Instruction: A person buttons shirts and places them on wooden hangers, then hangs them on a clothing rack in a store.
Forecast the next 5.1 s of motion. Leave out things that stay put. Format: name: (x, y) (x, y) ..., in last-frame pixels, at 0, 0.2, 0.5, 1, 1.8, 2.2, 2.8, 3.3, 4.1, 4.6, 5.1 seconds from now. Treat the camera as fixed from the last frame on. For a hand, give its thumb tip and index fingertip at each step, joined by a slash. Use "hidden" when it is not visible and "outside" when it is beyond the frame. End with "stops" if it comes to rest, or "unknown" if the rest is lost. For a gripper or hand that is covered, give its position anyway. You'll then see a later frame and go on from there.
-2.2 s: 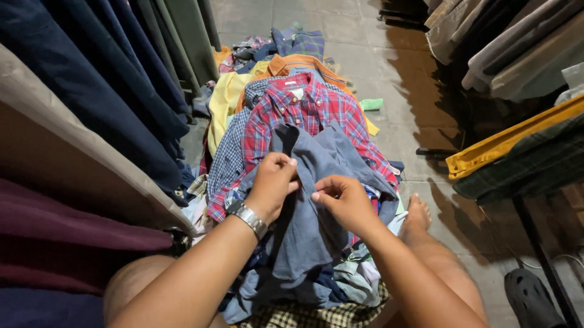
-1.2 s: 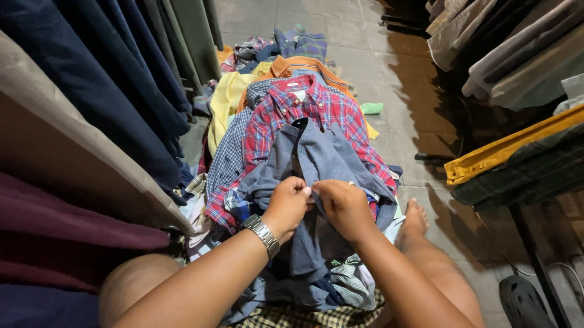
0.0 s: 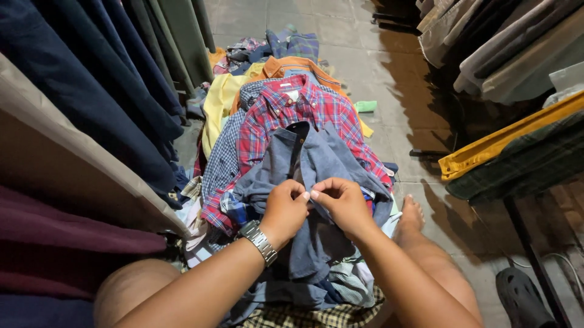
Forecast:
blue-grey shirt with navy collar: (310, 208) (308, 207) (308, 210) (305, 215) (311, 225) (302, 228) (298, 231) (298, 230) (296, 232) (308, 232) (307, 231)
left hand: (306, 193)/(307, 195) (303, 195)/(303, 196) (312, 198)/(310, 199) (288, 197)/(283, 198) (305, 213)/(324, 205) (276, 196)/(280, 168) (308, 206)/(307, 204) (301, 194)/(305, 193) (301, 190)/(307, 191) (305, 193)/(310, 192) (311, 187)/(312, 189)
right hand: (309, 196)/(311, 190) (307, 198)/(308, 194) (324, 193)/(323, 175) (307, 218)/(298, 209) (321, 201)/(315, 193) (324, 189)/(325, 185) (319, 197)/(317, 198) (312, 195)/(304, 192) (309, 195)/(311, 194) (311, 199)/(309, 198) (315, 190)/(316, 190)

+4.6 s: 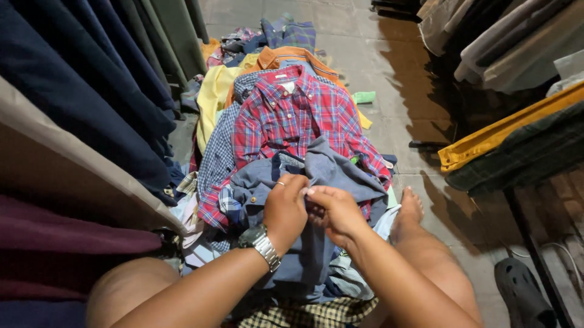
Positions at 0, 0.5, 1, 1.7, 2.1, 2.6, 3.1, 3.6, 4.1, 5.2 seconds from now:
blue-grey shirt with navy collar: (306, 228) (303, 227) (305, 231) (306, 233) (307, 229) (310, 233) (296, 224) (279, 211) (291, 231) (324, 244)
left hand: (302, 188)/(307, 187) (307, 182)/(309, 184) (317, 192)/(319, 189) (324, 195)/(322, 182) (313, 183)/(316, 187) (321, 193)/(320, 178) (305, 185)/(299, 184) (332, 241)/(337, 234) (296, 173)/(285, 152) (226, 145)/(226, 132)
right hand: (308, 194)/(307, 193) (312, 185)/(313, 184) (319, 187)/(323, 182) (323, 181)/(326, 179) (322, 179)/(326, 179) (326, 179)/(329, 178) (322, 199)/(323, 197) (317, 211)/(332, 182) (361, 172)/(349, 169) (429, 161)/(430, 151)

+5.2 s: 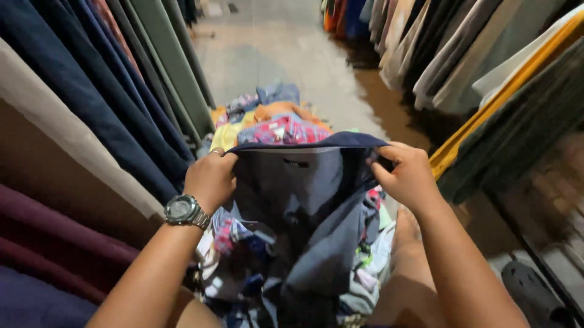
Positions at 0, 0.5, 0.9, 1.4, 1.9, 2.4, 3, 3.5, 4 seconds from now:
blue-grey shirt with navy collar: (301, 228) (311, 115) (321, 222) (320, 242) (304, 231) (301, 232) (293, 230) stops
left hand: (231, 176)/(231, 167) (232, 19)/outside (214, 216)/(222, 199) (248, 170)/(241, 175) (249, 183)/(251, 170) (266, 198)/(265, 176) (369, 204)/(371, 192) outside outside
right hand: (374, 165)/(373, 158) (428, 59)/(428, 23) (441, 197)/(397, 182) (392, 164)/(369, 150) (352, 178)/(344, 167) (336, 189)/(331, 179) (425, 201)/(422, 181) outside outside

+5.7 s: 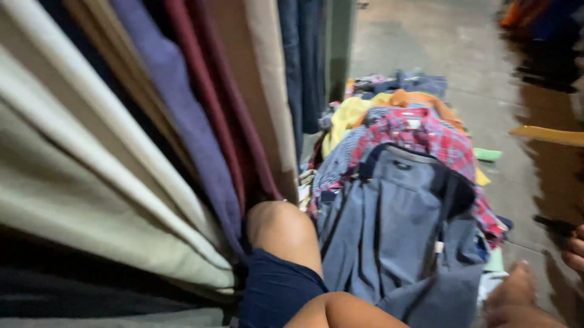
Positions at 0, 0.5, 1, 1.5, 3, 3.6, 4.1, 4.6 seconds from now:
wooden hanger marked TS: hidden hidden (490, 157) (493, 174) (426, 172) (421, 172) (393, 156) (436, 160)
left hand: (390, 188)/(433, 140) (384, 179)/(386, 147) (405, 167)/(404, 155) (386, 180)/(374, 166) (399, 188)/(390, 168) (398, 179)/(390, 170) (377, 162)/(369, 151) (418, 170)/(406, 151)

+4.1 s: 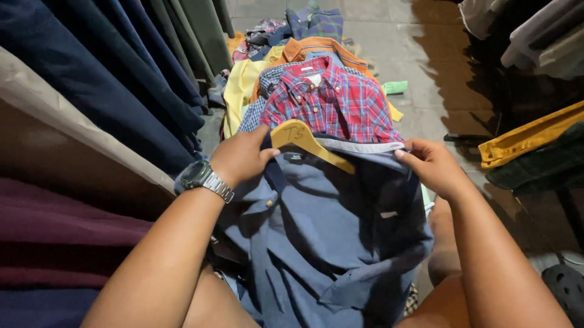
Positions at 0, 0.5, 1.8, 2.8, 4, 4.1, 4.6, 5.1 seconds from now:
blue-grey shirt with navy collar: (328, 232) (332, 238) (312, 215) (317, 232) (313, 219) stops
wooden hanger marked TS: (296, 136) (343, 132) (301, 124) (303, 147) (304, 137) stops
left hand: (278, 152)/(266, 138) (326, 152)/(306, 130) (301, 161)/(302, 154) (308, 178)/(305, 173) (310, 169)/(308, 165) (310, 169)/(308, 166) (311, 173)/(311, 164) (306, 168)/(306, 165)
right hand: (395, 156)/(393, 152) (316, 214)/(320, 209) (327, 162)/(321, 152) (319, 183)/(316, 182) (316, 172)/(313, 169) (315, 173)/(314, 170) (315, 169)/(314, 166) (312, 170)/(311, 165)

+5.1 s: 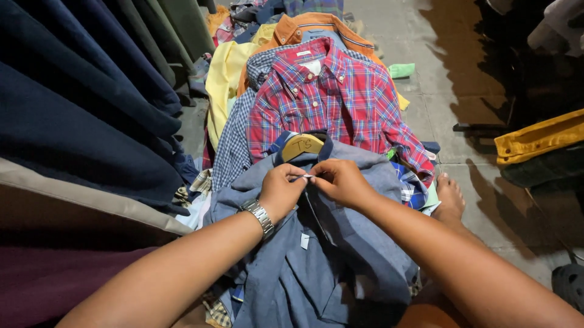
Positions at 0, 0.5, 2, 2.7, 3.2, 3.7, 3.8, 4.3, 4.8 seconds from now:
left hand: (305, 178)/(304, 173) (302, 181)/(304, 175) (301, 187)/(302, 184) (310, 189)/(310, 178) (310, 186)/(304, 175) (309, 192)/(314, 179) (306, 189)/(309, 175) (289, 189)/(286, 189) (295, 206)/(292, 202)
right hand: (312, 182)/(311, 176) (313, 186)/(308, 181) (307, 185)/(307, 183) (316, 186)/(318, 187) (315, 183)/(314, 186) (310, 184)/(313, 183) (308, 182)/(310, 178) (317, 200)/(321, 194) (307, 203)/(318, 194)

